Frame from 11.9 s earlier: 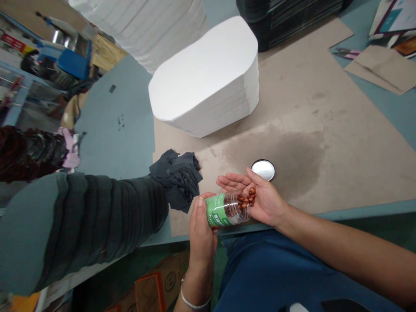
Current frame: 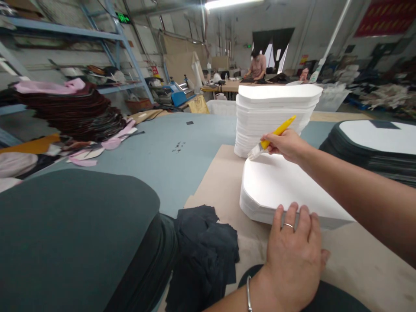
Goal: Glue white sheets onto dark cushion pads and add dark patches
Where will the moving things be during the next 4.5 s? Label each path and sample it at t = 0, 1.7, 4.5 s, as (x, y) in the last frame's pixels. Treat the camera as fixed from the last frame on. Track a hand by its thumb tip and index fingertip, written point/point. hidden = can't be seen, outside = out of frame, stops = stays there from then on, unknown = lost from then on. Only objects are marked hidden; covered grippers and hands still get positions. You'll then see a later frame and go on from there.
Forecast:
yellow-handled glue brush: (272, 138) (316, 196) outside
white rounded sheet: (289, 186) (289, 186) (380, 277)
left hand: (329, 250)/(317, 216) (296, 157)/(287, 177) (307, 303)/(287, 307)
right hand: (260, 138)/(263, 141) (300, 204)/(298, 205) outside

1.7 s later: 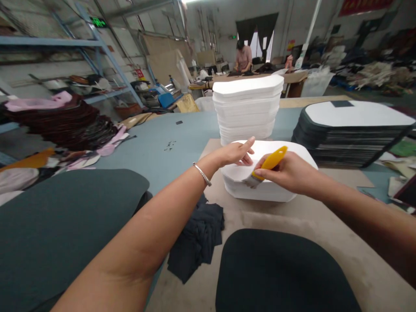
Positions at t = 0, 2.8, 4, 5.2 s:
yellow-handled glue brush: (266, 166) outside (374, 301) (376, 302)
white rounded sheet: (270, 162) (305, 218) (285, 295) (279, 292)
left hand: (255, 139)/(256, 158) (231, 219)/(222, 224) (225, 271)/(223, 286) (228, 271)/(221, 287)
right hand: (254, 173)/(257, 176) (404, 256)/outside outside/(351, 306) (356, 311)/(354, 311)

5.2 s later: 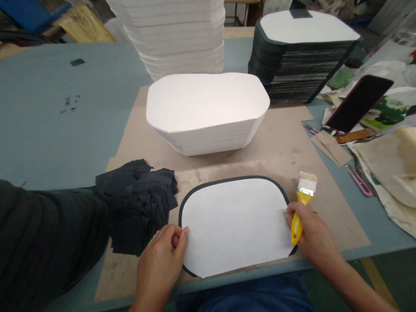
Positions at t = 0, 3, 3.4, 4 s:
yellow-handled glue brush: (302, 206) hidden (251, 232) (258, 222)
small dark fabric patch: hidden hidden (110, 272) (234, 237)
left hand: (185, 230)/(180, 245) (122, 252)/(131, 250) (115, 267)/(120, 267) (223, 231)/(219, 238)

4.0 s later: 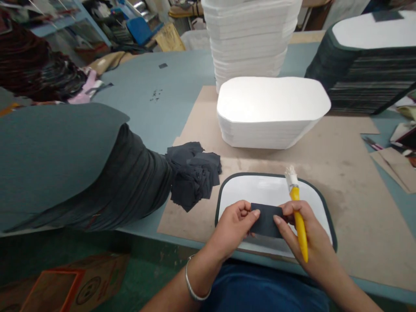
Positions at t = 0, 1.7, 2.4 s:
yellow-handled glue brush: (297, 211) (262, 186) (293, 210)
small dark fabric patch: (266, 220) (253, 200) hidden
dark cushion pad: (52, 156) (66, 158) (186, 218)
left hand: (261, 208)/(254, 215) (51, 207)/(55, 194) (110, 219)/(150, 209)
right hand: (279, 218)/(286, 216) (234, 204)/(246, 194) (264, 206)/(274, 213)

